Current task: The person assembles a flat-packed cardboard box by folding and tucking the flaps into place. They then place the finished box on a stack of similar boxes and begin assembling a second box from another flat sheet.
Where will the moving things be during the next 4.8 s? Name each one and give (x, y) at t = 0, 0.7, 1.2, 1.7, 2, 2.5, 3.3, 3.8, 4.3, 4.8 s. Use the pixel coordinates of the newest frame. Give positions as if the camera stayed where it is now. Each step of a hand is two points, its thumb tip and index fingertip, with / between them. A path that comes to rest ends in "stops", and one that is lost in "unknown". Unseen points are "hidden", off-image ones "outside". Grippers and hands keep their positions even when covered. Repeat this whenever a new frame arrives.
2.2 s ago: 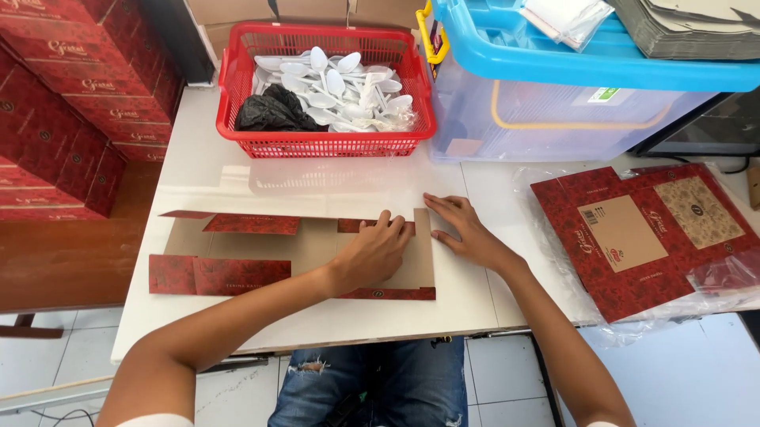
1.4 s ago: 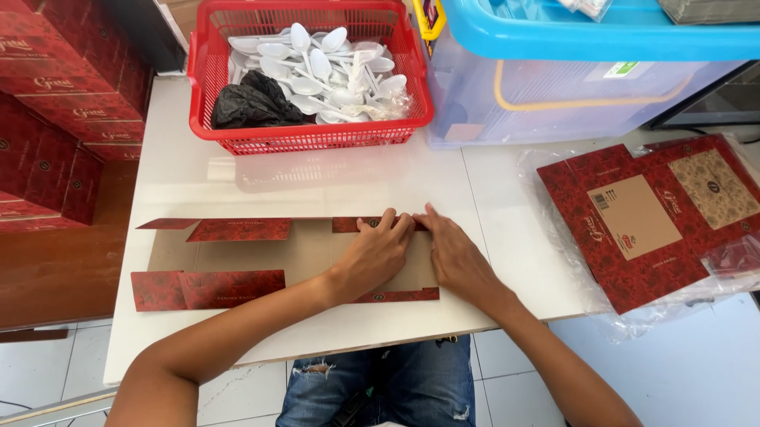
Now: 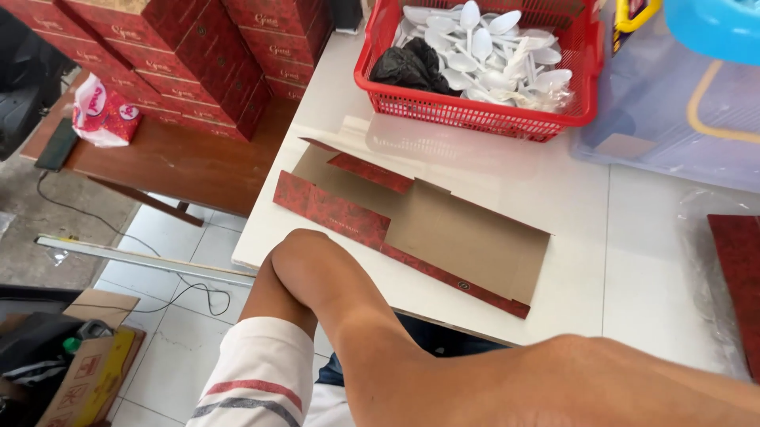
red patterned cardboard box: (406, 228) (406, 228) (391, 240) (366, 282) (388, 269) (430, 249) (459, 210) (440, 235) (452, 205) (433, 229)
left hand: (470, 273)/(484, 267) (465, 349)/(450, 333) (322, 222)/(309, 198) (417, 232)/(427, 197) (443, 207)/(458, 193) (443, 162)/(454, 157) (415, 186)/(420, 135) (400, 215)/(404, 181) (393, 191)/(403, 161) (399, 208)/(406, 176)

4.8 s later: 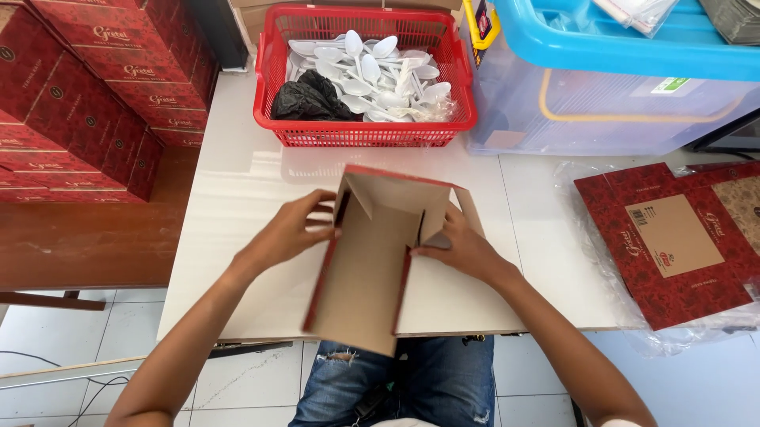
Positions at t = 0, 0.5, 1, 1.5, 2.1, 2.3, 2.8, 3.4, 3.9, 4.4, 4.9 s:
red patterned cardboard box: (374, 249) (351, 198) (368, 187) (369, 195) (369, 203) (365, 203) (366, 195) (370, 198) (375, 192) (372, 193) (365, 200)
left hand: (337, 237)/(336, 205) (410, 220)/(396, 206) (419, 190)/(420, 173) (415, 181)/(408, 192) (416, 189)/(389, 223) (412, 192)/(399, 205) (415, 181)/(406, 187) (415, 183)/(414, 173) (413, 199)/(413, 187) (413, 198)/(415, 188) (418, 184)/(416, 178)
right hand: (412, 250)/(415, 220) (399, 219)/(405, 205) (413, 196)/(415, 185) (413, 199)/(414, 191) (413, 208)/(414, 198) (412, 210)/(414, 201) (417, 195)/(414, 181) (413, 197)/(412, 189) (412, 208)/(412, 204) (419, 214)/(417, 211) (421, 197)/(423, 199)

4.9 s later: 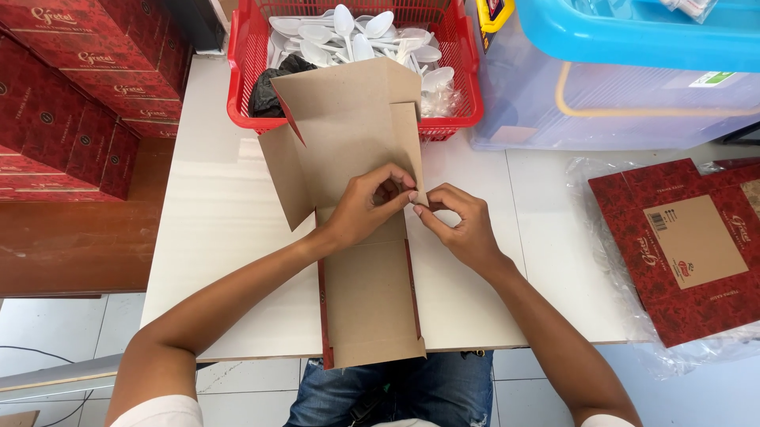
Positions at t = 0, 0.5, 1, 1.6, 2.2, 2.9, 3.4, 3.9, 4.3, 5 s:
left hand: (415, 196)/(413, 188) (416, 200)/(414, 194) (414, 204)/(413, 196) (415, 204)/(414, 196) (413, 205)/(412, 197) (410, 218)/(391, 204) (394, 266)/(381, 231) (390, 243)/(377, 242) (391, 241)/(382, 237) (385, 239)/(381, 237)
right hand: (419, 209)/(421, 212) (417, 209)/(422, 214) (420, 208)/(422, 209) (422, 207)/(420, 209) (423, 206)/(419, 207) (423, 204)/(420, 203) (418, 225)/(424, 227) (400, 235)/(407, 238) (399, 235)/(405, 237) (401, 237)/(400, 237)

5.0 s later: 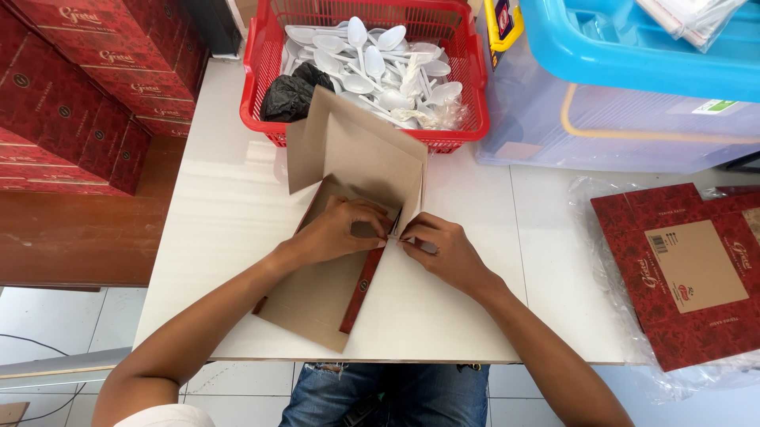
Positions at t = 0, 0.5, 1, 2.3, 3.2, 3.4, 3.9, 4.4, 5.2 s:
red patterned cardboard box: (350, 213) (349, 223) (348, 224) (372, 238) (361, 181) (356, 148) (364, 161) (357, 154) (370, 163)
left hand: (387, 245)/(382, 242) (389, 241)/(390, 232) (395, 239)/(396, 229) (367, 307)/(390, 283) (425, 239)/(440, 210) (446, 244)/(465, 168) (411, 171)/(431, 138) (410, 156)/(422, 157) (418, 140)/(415, 133)
right hand: (402, 244)/(401, 244) (401, 243)/(401, 243) (397, 242)/(394, 240) (450, 213)/(429, 219) (431, 280)/(485, 171) (427, 247)/(501, 143) (419, 185)/(477, 140) (437, 177)/(456, 154) (455, 149)/(455, 152)

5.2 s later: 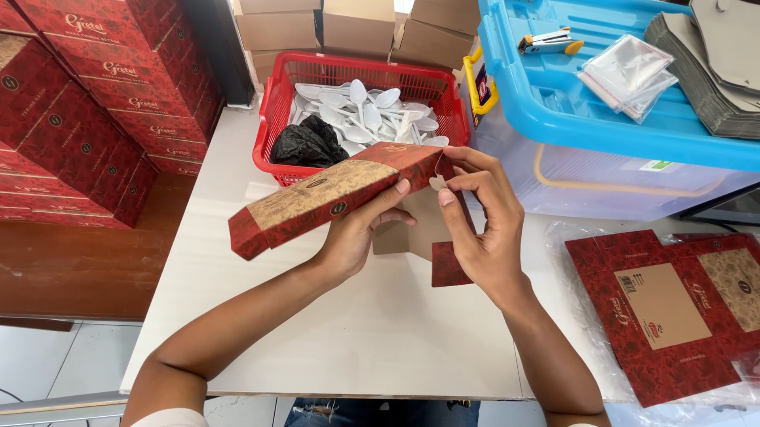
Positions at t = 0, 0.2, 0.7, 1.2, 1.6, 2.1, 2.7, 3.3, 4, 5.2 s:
red patterned cardboard box: (374, 199) (369, 207) (378, 204) (371, 202) (364, 211) (369, 214) (365, 231) (375, 289) (430, 290) (383, 279)
left hand: (415, 181)/(411, 176) (425, 198)/(421, 186) (420, 192)/(421, 186) (414, 185)/(419, 188) (418, 189)/(418, 191) (424, 195)/(422, 191) (448, 267)/(431, 212) (301, 289)/(295, 272) (381, 258)/(376, 187) (393, 263)/(398, 250)
right hand: (446, 188)/(446, 192) (451, 194)/(451, 201) (439, 198)/(444, 195) (439, 189)/(441, 192) (433, 197)/(433, 199) (423, 203)/(436, 174) (455, 267)/(450, 230) (425, 249)/(412, 249) (497, 226)/(485, 193) (425, 263)/(448, 212)

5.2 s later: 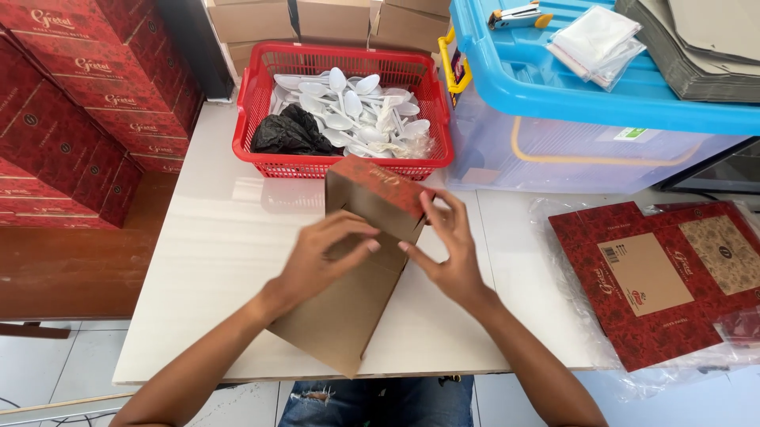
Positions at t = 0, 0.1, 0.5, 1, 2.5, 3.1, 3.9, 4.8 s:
red patterned cardboard box: (362, 261) (358, 261) (334, 241) (335, 238) (338, 243) (338, 246) (337, 248) (311, 238)
left hand: (371, 244)/(374, 231) (389, 258)/(392, 235) (375, 245)/(372, 241) (379, 246)/(377, 242) (379, 248)/(381, 238) (381, 250)/(384, 234) (386, 254)/(385, 242) (370, 252)/(377, 236)
right hand: (403, 243)/(423, 191) (393, 252)/(410, 201) (396, 247)/(403, 233) (378, 254)/(396, 240) (393, 248)/(395, 250) (392, 250)/(393, 253) (389, 245)/(394, 245) (386, 257)/(391, 234)

